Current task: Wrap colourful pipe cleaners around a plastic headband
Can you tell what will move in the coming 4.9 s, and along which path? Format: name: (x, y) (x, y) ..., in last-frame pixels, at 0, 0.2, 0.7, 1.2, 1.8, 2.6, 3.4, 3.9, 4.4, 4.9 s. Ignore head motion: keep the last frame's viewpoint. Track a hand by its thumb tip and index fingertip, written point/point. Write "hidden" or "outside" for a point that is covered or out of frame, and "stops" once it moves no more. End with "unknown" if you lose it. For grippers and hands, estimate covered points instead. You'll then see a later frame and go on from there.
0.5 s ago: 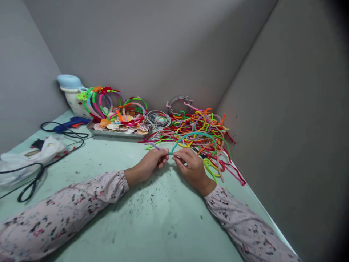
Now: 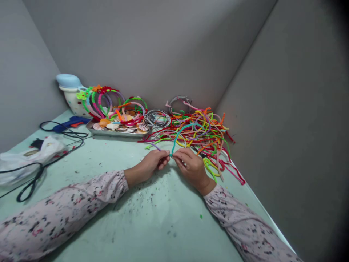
thin plastic headband with purple wrapping: (163, 152) (163, 152) (163, 153) (164, 153) (164, 154) (164, 155) (161, 150) (167, 147) stops
teal pipe cleaner: (181, 130) (179, 133) (177, 134) (179, 134) (181, 135) (183, 136) (184, 127) (196, 126) (198, 162) (199, 166)
left hand: (170, 152)/(169, 161) (170, 152)/(169, 161) (170, 153)/(169, 162) (170, 154)/(167, 163) (171, 155)/(167, 164) (171, 156)/(166, 164) (169, 149)/(167, 157) (173, 148)/(171, 154) stops
right hand: (176, 159)/(172, 156) (176, 159)/(172, 155) (175, 158)/(172, 156) (175, 159)/(172, 158) (175, 160)/(172, 159) (174, 161)/(172, 161) (179, 155)/(176, 151) (181, 146)/(181, 147) (177, 152)/(176, 153) (176, 154)/(173, 149)

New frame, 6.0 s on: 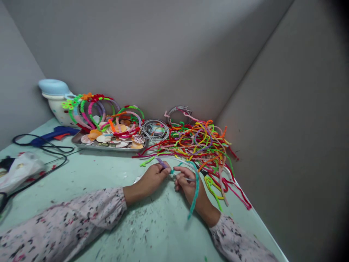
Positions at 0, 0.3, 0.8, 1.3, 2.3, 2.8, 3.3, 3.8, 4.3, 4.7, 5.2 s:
thin plastic headband with purple wrapping: (167, 167) (166, 167) (166, 167) (166, 164) (163, 161) (163, 160) (164, 159) (164, 165) stops
teal pipe cleaner: (197, 180) (195, 177) (197, 172) (194, 169) (187, 160) (197, 178) (202, 172) (200, 176) (200, 171) stops
left hand: (171, 169)/(169, 174) (171, 169)/(169, 173) (172, 169)/(171, 174) (170, 165)/(169, 169) (166, 161)/(165, 167) stops
right hand: (177, 176)/(174, 169) (177, 175)/(173, 170) (178, 173)/(173, 171) (177, 171)/(171, 167) (172, 161)/(171, 169) (171, 163)/(169, 166) stops

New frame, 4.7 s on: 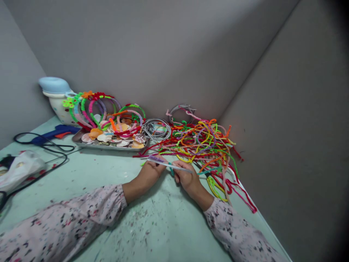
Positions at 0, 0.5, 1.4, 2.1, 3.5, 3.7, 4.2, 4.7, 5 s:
teal pipe cleaner: (202, 173) (203, 173) (206, 175) (205, 172) (201, 181) (199, 178) (203, 177) (205, 178) (202, 168)
right hand: (173, 165)/(175, 173) (173, 164)/(175, 175) (178, 160)/(178, 161) (178, 161)/(180, 157) (174, 164)/(172, 165) (171, 166)/(171, 166) (172, 166)/(172, 167) stops

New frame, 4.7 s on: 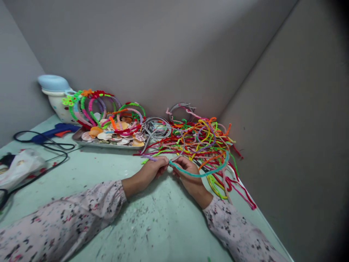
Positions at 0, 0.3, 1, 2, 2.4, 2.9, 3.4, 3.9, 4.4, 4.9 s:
teal pipe cleaner: (204, 175) (202, 165) (191, 149) (195, 148) (199, 156) (200, 152) (198, 156) (198, 159) (199, 156) (197, 155)

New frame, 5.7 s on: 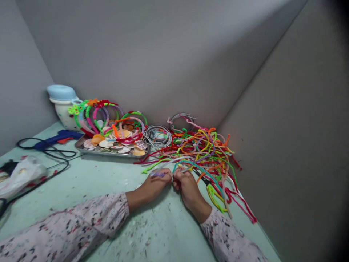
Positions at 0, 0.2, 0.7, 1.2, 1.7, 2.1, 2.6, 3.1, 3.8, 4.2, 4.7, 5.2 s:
thin plastic headband with purple wrapping: (164, 174) (166, 174) (164, 173) (162, 168) (161, 167) (161, 167) stops
teal pipe cleaner: (199, 167) (199, 173) (200, 173) (200, 165) (200, 171) (199, 169) (194, 167) (188, 162) (204, 185) (173, 177) (205, 202) (205, 202)
left hand: (173, 176)/(172, 184) (173, 175)/(173, 183) (171, 174)/(171, 183) (168, 168)/(167, 177) (168, 166)/(166, 177) (168, 168)/(164, 178) (170, 167)/(165, 177) stops
right hand: (176, 173)/(176, 177) (176, 174)/(177, 179) (175, 173)/(176, 176) (173, 171)/(173, 169) (172, 172)/(174, 169) (171, 173)/(170, 170) (172, 171)/(170, 167) (171, 171)/(170, 170) (175, 170)/(172, 171) (175, 169)/(172, 173) (174, 169)/(172, 174) (175, 169)/(173, 179)

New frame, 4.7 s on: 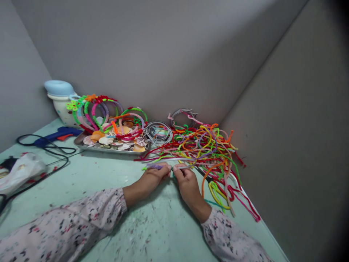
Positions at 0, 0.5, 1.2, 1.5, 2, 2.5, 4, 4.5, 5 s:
thin plastic headband with purple wrapping: (162, 167) (162, 168) (162, 167) (167, 175) (162, 166) (153, 159) (160, 164) stops
teal pipe cleaner: (207, 201) (207, 200) (206, 201) (208, 202) (207, 201) (196, 170) (203, 192) (205, 186) (203, 173)
left hand: (170, 166)/(167, 176) (171, 167)/(167, 177) (167, 167)/(165, 177) (169, 166)/(166, 174) (169, 166)/(168, 173) (163, 158)/(162, 164) (168, 163)/(167, 172) (169, 163)/(167, 173) (170, 165)/(167, 172)
right hand: (175, 167)/(172, 172) (175, 166)/(174, 177) (176, 167)/(173, 171) (178, 167)/(176, 170) (178, 167)/(176, 169) (164, 185)/(160, 186) (173, 169)/(170, 171) stops

